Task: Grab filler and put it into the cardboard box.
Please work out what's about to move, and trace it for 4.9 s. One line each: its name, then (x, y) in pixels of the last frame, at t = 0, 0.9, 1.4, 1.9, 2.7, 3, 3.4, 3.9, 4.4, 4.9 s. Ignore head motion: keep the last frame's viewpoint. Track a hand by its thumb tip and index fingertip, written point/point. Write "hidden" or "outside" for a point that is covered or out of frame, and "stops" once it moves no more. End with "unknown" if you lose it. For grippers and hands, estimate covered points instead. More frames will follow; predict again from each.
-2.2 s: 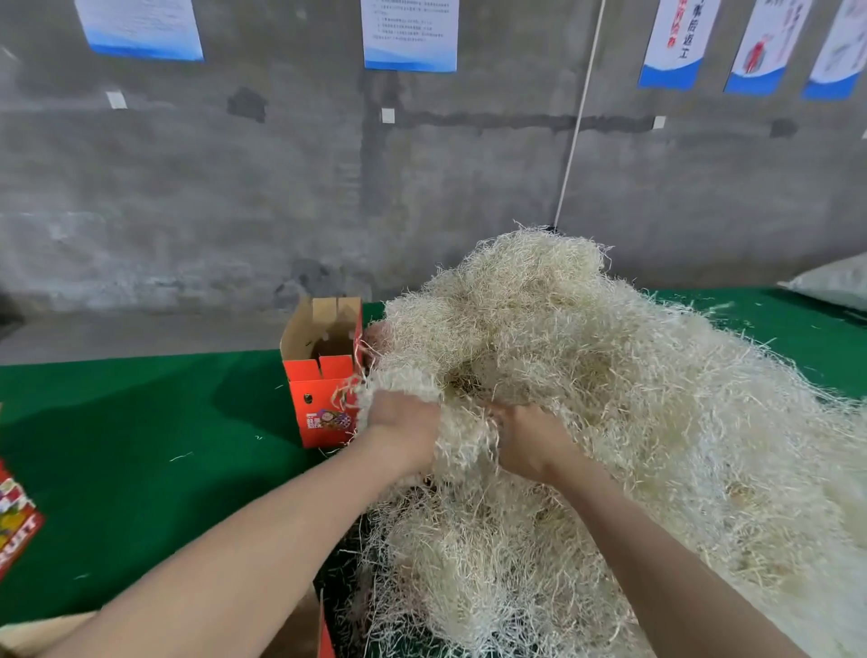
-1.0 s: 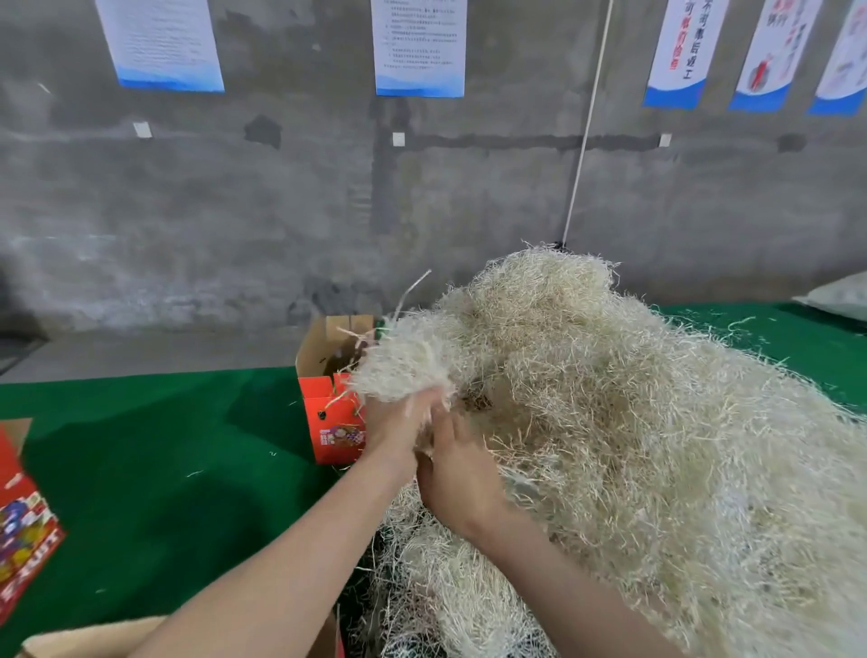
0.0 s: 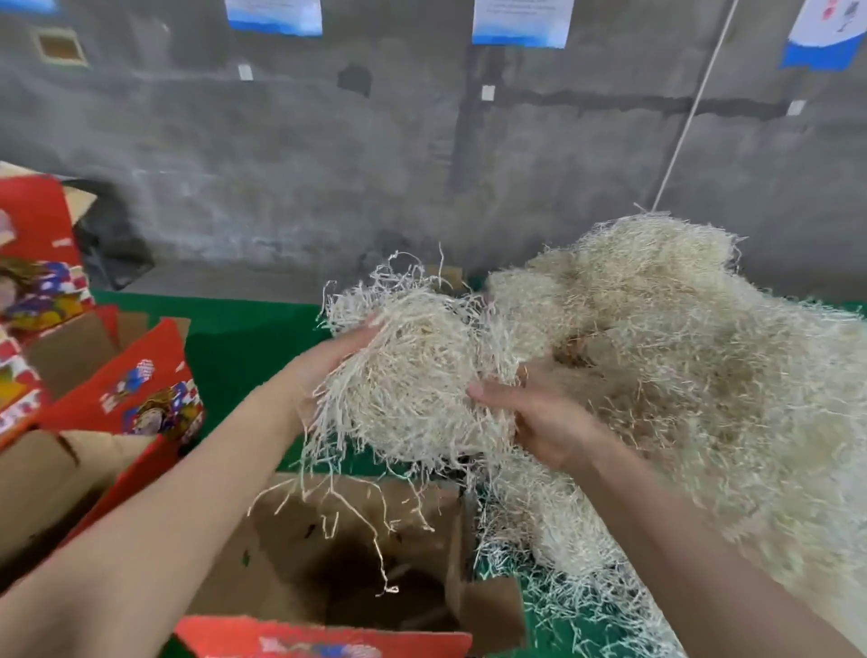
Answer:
clump of pale shredded filler: (413, 380) (292, 505) (287, 519) (314, 516) (311, 534) (329, 530) (331, 522) (339, 530) (330, 538) (345, 538)
left hand: (387, 319)/(393, 321) (278, 509)/(281, 494) (297, 526)/(304, 507) (296, 518)/(322, 483) (277, 525)/(287, 517) (283, 521)/(290, 483) (273, 507)/(265, 479) (297, 492)/(263, 474) (310, 523)/(308, 487) (286, 528)/(280, 482)
right hand: (469, 396)/(499, 353) (359, 538)/(399, 472) (347, 519)/(336, 524) (334, 540)/(343, 506) (339, 528)/(347, 497) (360, 533)/(415, 464) (385, 511)/(432, 465) (396, 518)/(434, 483) (337, 559)/(358, 501) (385, 524)/(440, 479)

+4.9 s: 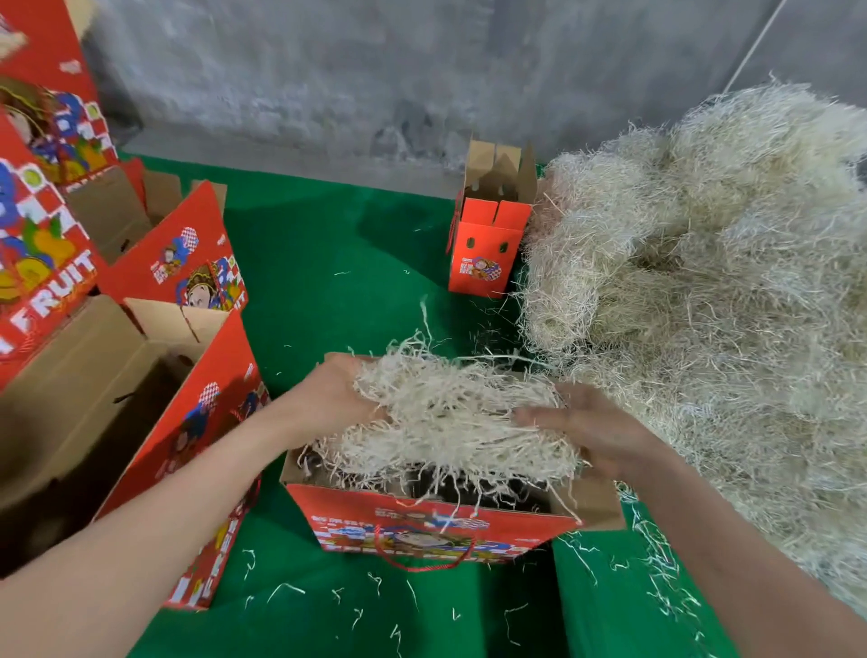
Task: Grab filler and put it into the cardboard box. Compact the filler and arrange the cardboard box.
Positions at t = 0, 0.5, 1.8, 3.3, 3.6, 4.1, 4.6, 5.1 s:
clump of pale shredded filler: (447, 423) (426, 434) (418, 493) (425, 498) (421, 497) (425, 479) stops
red cardboard fruit box: (436, 507) (436, 507) (436, 507) (436, 507) (436, 507) (429, 464) (408, 374) (398, 360)
left hand: (387, 410)/(368, 365) (358, 427)/(356, 375) (378, 489)/(379, 486) (386, 502)/(404, 496) (338, 521)/(327, 515) (387, 463)/(371, 463) (391, 365)/(388, 344) (358, 361)/(364, 327)
right hand: (508, 414)/(536, 374) (489, 440)/(478, 423) (451, 506)/(422, 500) (469, 505)/(448, 488) (494, 540)/(483, 538) (473, 394)/(466, 366) (473, 342)/(484, 352) (418, 432)/(415, 395)

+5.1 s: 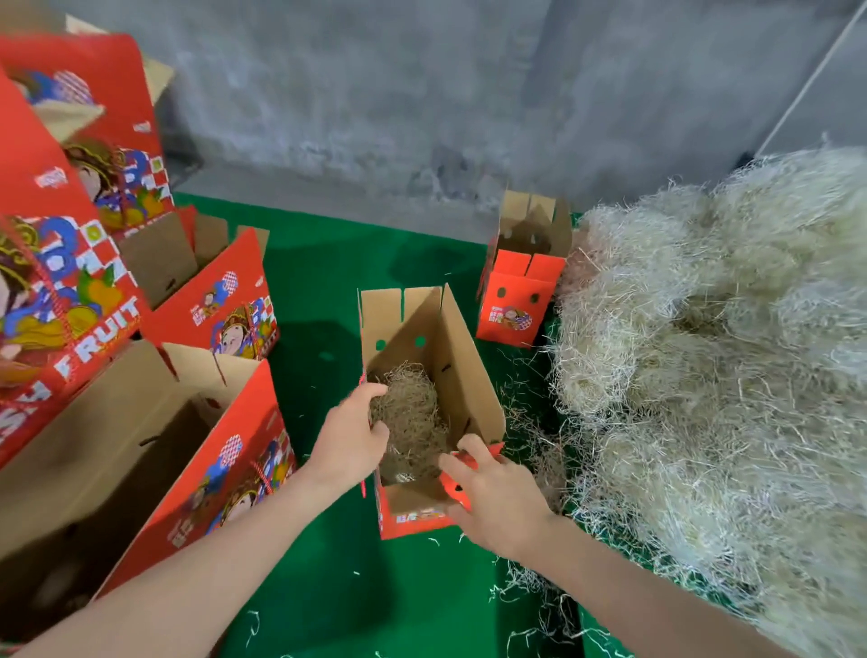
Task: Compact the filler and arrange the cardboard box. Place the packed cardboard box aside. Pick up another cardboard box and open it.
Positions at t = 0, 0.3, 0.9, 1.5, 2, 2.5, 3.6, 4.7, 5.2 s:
red cardboard fruit box: (423, 414) (427, 371) (441, 275) (445, 264) stops
red cardboard fruit box: (135, 488) (135, 488) (135, 488) (135, 488) (162, 512) (196, 497) (431, 522) (466, 537) (569, 499)
clump of pale shredded filler: hidden hidden hidden hidden hidden hidden hidden (634, 486) (696, 419)
left hand: (382, 418)/(390, 382) (382, 365)/(390, 336) (394, 277)/(401, 260) (285, 291)/(296, 279) (195, 369)/(212, 357) (120, 373)/(94, 328) (462, 411)/(461, 417) (477, 431)/(487, 437) (739, 410)/(625, 354)
right hand: (440, 500)/(438, 458) (412, 398)/(425, 399) (446, 276)/(437, 275) (409, 260)/(411, 242) (205, 363)/(207, 338) (284, 359)/(292, 358) (569, 481)/(569, 470) (667, 533)/(651, 444) (704, 431)/(720, 401)

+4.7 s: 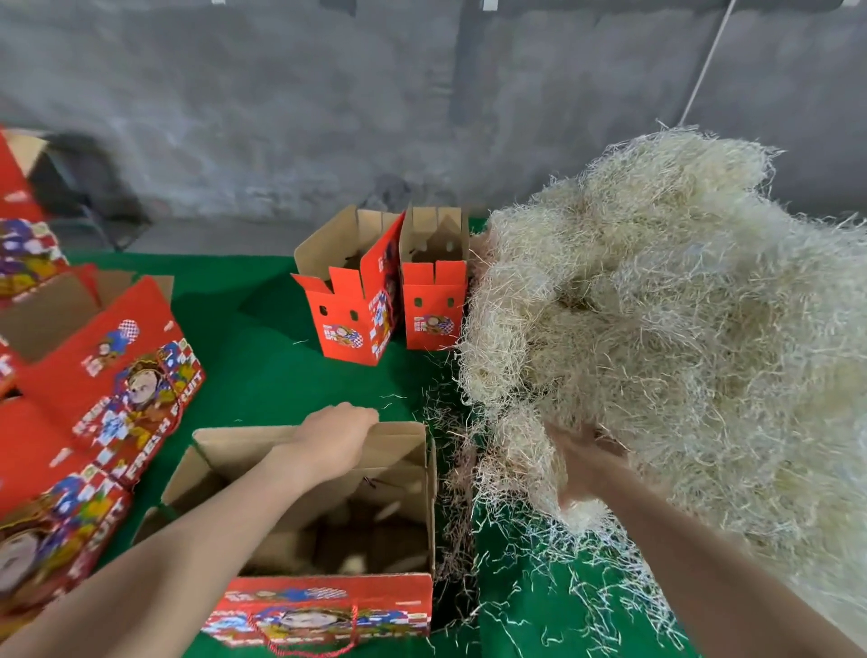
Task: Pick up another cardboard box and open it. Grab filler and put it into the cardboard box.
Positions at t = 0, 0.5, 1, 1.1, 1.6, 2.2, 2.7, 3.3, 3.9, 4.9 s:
red cardboard fruit box: (312, 532) (405, 440) stops
clump of pale shredded filler: (531, 464) (548, 389) (549, 371) (527, 380) (518, 332) (548, 287) (545, 337) (606, 333) (598, 276) (538, 359)
left hand: (352, 433)/(362, 438) (552, 371)/(483, 340) (545, 387)/(501, 362) (547, 395)/(497, 364) (514, 317)/(507, 292) (587, 326)/(539, 306) (515, 334)/(494, 315) (614, 395)/(599, 403) (664, 297)/(626, 287) (512, 370)/(526, 338)
right hand: (561, 503)/(543, 421) (563, 398)/(580, 369) (620, 343)/(622, 290) (625, 346)/(636, 266) (641, 276)/(618, 246) (536, 267)/(539, 244) (609, 369)/(593, 324) (655, 290)/(647, 285) (628, 275)/(612, 246) (644, 330)/(655, 304)

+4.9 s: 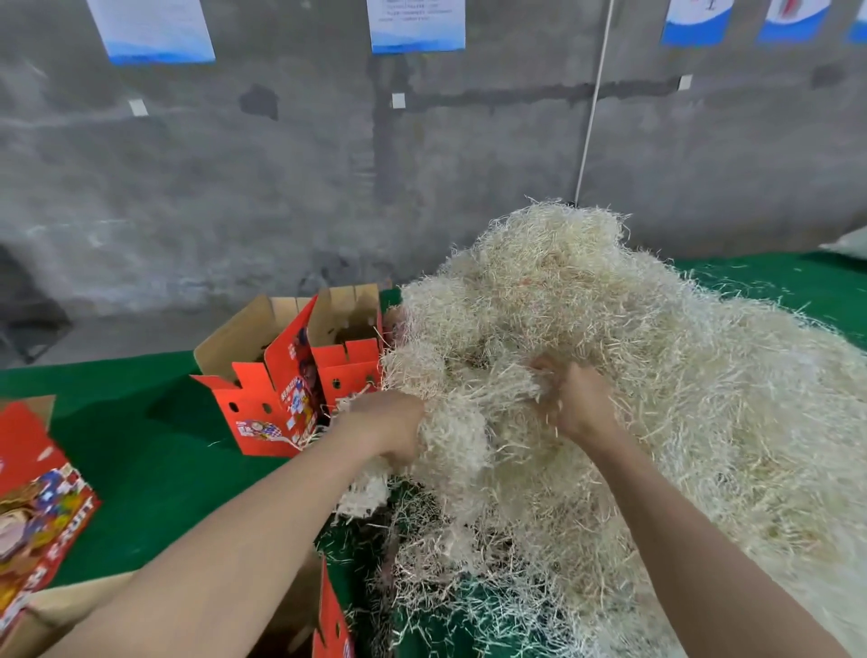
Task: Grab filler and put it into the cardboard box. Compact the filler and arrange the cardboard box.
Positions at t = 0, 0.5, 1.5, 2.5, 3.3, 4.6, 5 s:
clump of pale shredded filler: (431, 437) (428, 336) (377, 317) (382, 314) (199, 433) (110, 646) (105, 643)
left hand: (404, 454)/(419, 416) (454, 354)/(441, 346) (391, 298)/(381, 303) (372, 327)/(376, 285) (207, 492)/(262, 415) outside/(99, 626) outside/(111, 610)
right hand: (525, 393)/(532, 366) (454, 413)/(479, 364) (480, 463)/(494, 427) (530, 422)/(535, 463) (168, 430)/(193, 320) (180, 613)/(178, 612) (147, 597)/(216, 603)

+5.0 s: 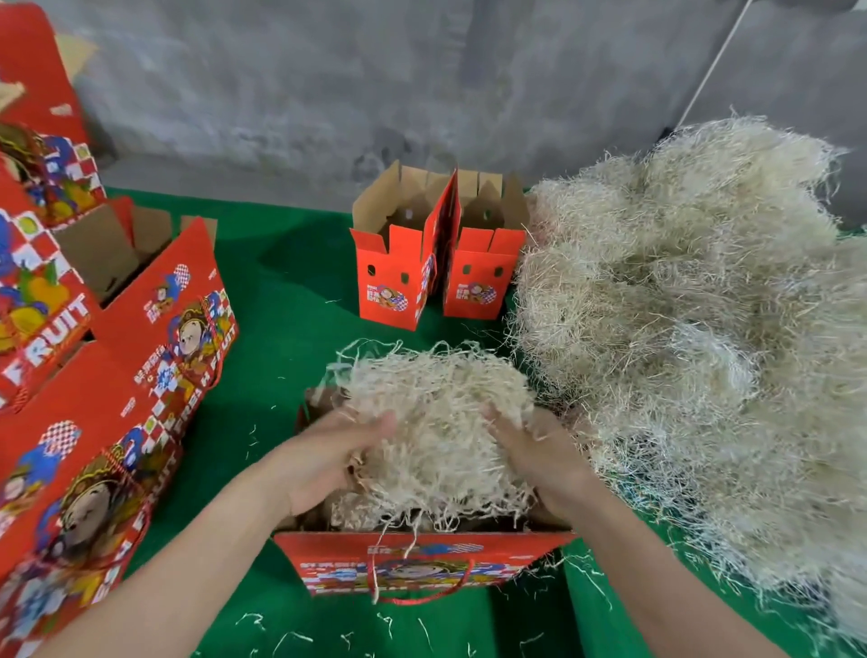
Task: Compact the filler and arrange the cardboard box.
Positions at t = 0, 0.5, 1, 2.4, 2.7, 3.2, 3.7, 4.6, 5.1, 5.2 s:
clump of pale shredded filler: (431, 434) (434, 445) (416, 438) (438, 446) (448, 453) (440, 449) (437, 439) (435, 452) stops
left hand: (409, 430)/(400, 413) (396, 442)/(342, 411) (402, 468)/(384, 425) (391, 439)/(385, 397) (379, 467)/(391, 462) (390, 430)/(365, 399) (336, 406)/(328, 385) (371, 434)/(370, 426) (402, 417)/(361, 390) (386, 406)/(340, 385)
right hand: (475, 407)/(489, 426) (497, 457)/(516, 410) (454, 461)/(457, 402) (476, 434)/(488, 381) (491, 446)/(504, 383) (488, 445)/(497, 378) (524, 466)/(500, 398) (517, 411)/(512, 401) (495, 391)/(512, 377) (499, 401)/(515, 384)

